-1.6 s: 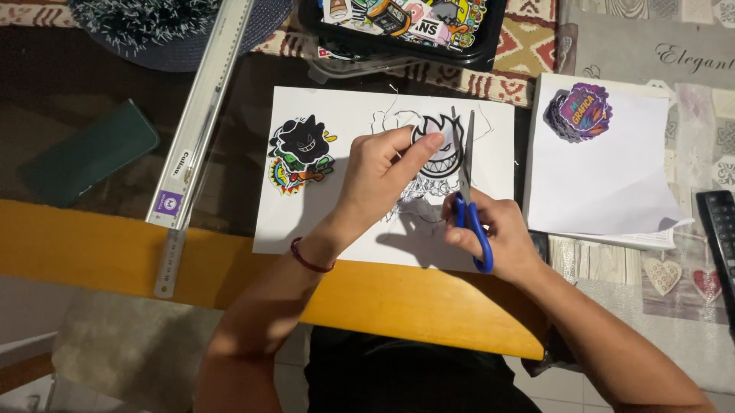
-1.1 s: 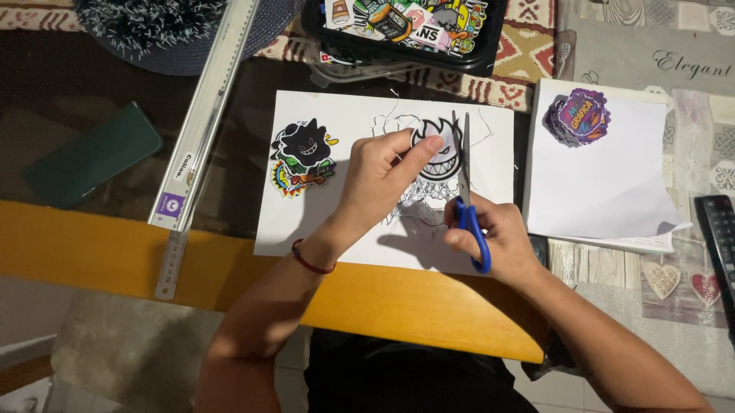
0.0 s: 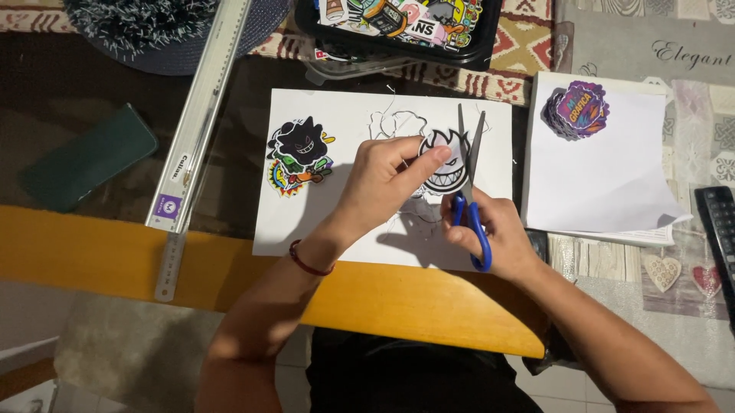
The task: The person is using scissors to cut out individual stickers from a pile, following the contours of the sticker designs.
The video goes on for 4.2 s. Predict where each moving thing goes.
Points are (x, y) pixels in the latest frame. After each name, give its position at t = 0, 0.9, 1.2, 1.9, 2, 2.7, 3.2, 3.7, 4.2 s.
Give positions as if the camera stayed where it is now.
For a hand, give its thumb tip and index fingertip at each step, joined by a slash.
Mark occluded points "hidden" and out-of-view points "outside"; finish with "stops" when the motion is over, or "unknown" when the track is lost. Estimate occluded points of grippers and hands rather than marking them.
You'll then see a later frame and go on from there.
grinning flame-head sticker: (444, 162) (448, 163) (444, 160) (439, 168) (439, 167) (437, 166) (450, 179) (456, 182) (457, 185)
left hand: (439, 149)/(413, 182) (445, 151)/(424, 185) (441, 149)/(419, 182) (437, 152)/(426, 176) (439, 154)/(427, 177) (434, 152)/(420, 178) (446, 162)/(428, 189) (450, 165)/(434, 194) (453, 166)/(441, 197)

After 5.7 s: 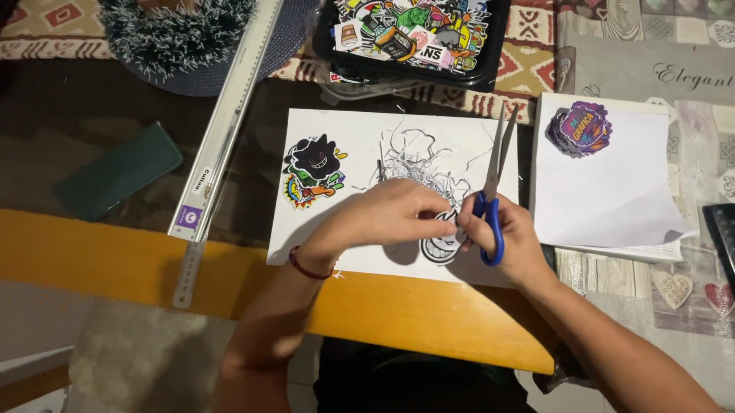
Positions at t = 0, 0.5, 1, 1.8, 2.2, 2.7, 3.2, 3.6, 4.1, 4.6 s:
blue-handled scissors: (490, 188) (518, 182) (529, 180) (508, 183) (490, 192) (467, 204) (455, 216) (454, 217) (466, 212) (458, 207)
grinning flame-head sticker: (441, 235) (454, 203) (467, 197) (453, 154) (443, 136) (440, 132) (430, 125) (400, 103) (431, 125) (422, 119)
left hand: (451, 226)/(440, 230) (466, 236)/(473, 201) (463, 220)/(469, 209) (439, 173)/(428, 191) (433, 158)/(426, 178) (434, 150)/(440, 159) (424, 143)/(435, 157) (397, 124)/(413, 134) (427, 143)/(431, 158) (422, 140)/(424, 158)
right hand: (459, 216)/(462, 216) (475, 206)/(478, 209) (491, 198)/(491, 202) (465, 206)/(468, 211) (456, 218)/(455, 219) (446, 240)/(446, 231) (456, 260)/(436, 252) (454, 264)/(436, 253) (450, 255)/(436, 228) (446, 247)/(430, 235)

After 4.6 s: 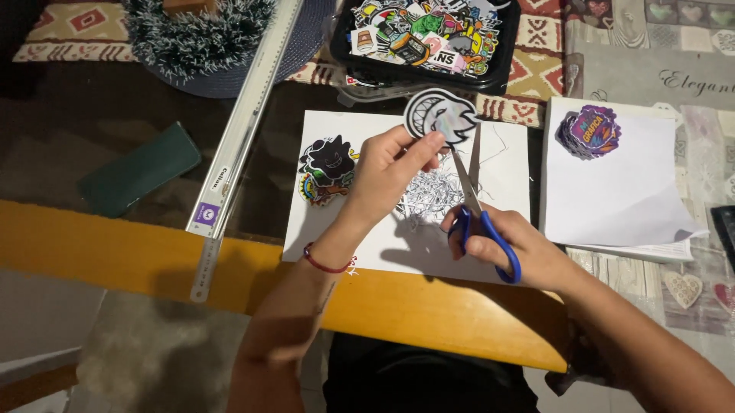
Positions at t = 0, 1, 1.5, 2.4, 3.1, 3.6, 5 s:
blue-handled scissors: (473, 203) (469, 202) (471, 197) (470, 197) (479, 197) (487, 196) (492, 196)
grinning flame-head sticker: (440, 118) (460, 139) (462, 142) (462, 135) (450, 148) (453, 161) (469, 172)
left hand: (439, 138)/(440, 156) (445, 158)/(436, 172) (448, 161)/(441, 175) (446, 156)/(434, 172) (445, 156)/(444, 177) (448, 160)/(444, 180) (465, 170)/(436, 194)
right hand: (462, 241)/(444, 231) (441, 249)/(440, 213) (443, 241)/(446, 215) (448, 242)/(457, 226) (457, 244)/(462, 226) (468, 243)/(457, 221) (479, 249)/(458, 222)

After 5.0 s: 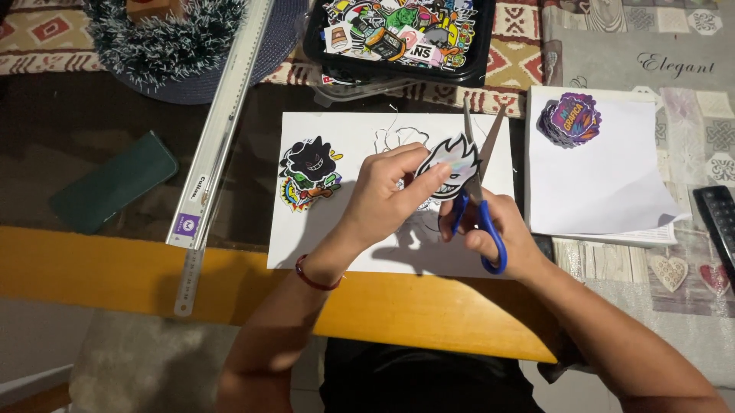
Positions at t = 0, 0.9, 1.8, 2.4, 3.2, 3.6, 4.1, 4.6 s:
blue-handled scissors: (475, 190) (470, 188) (467, 186) (476, 180) (497, 161) (514, 153) (520, 153) (453, 197)
grinning flame-head sticker: (449, 168) (439, 163) (433, 159) (442, 158) (440, 175) (458, 183) (473, 167) (430, 121)
left hand: (445, 165)/(418, 192) (433, 158)/(412, 185) (428, 156)/(413, 180) (448, 167)/(440, 177) (432, 185)/(441, 168) (452, 203)/(448, 196) (456, 182)/(447, 192) (414, 140)/(409, 153)
right hand: (465, 245)/(443, 218) (448, 238)/(442, 213) (443, 234)/(446, 221) (446, 226)/(451, 216) (459, 200)/(462, 184) (471, 185)/(476, 187) (475, 181)/(485, 194) (423, 241)/(428, 205)

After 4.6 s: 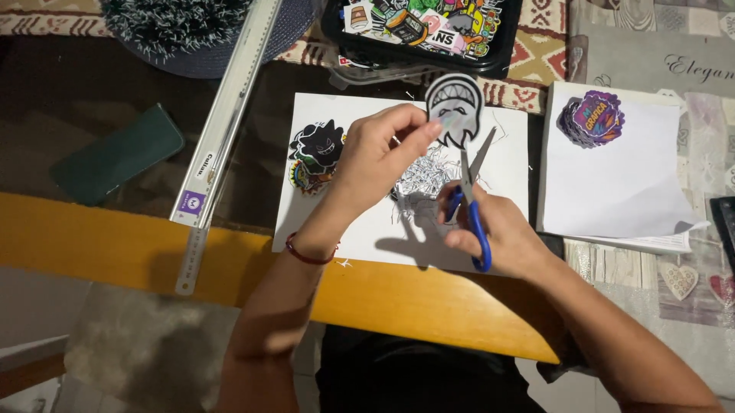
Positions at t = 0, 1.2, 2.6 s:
grinning flame-head sticker: (455, 110) (475, 136) (475, 132)
left hand: (436, 129)/(429, 143) (452, 146)/(447, 156) (458, 145)/(442, 154)
right hand: (436, 235)/(441, 198) (435, 244)/(442, 212) (446, 246)/(440, 213)

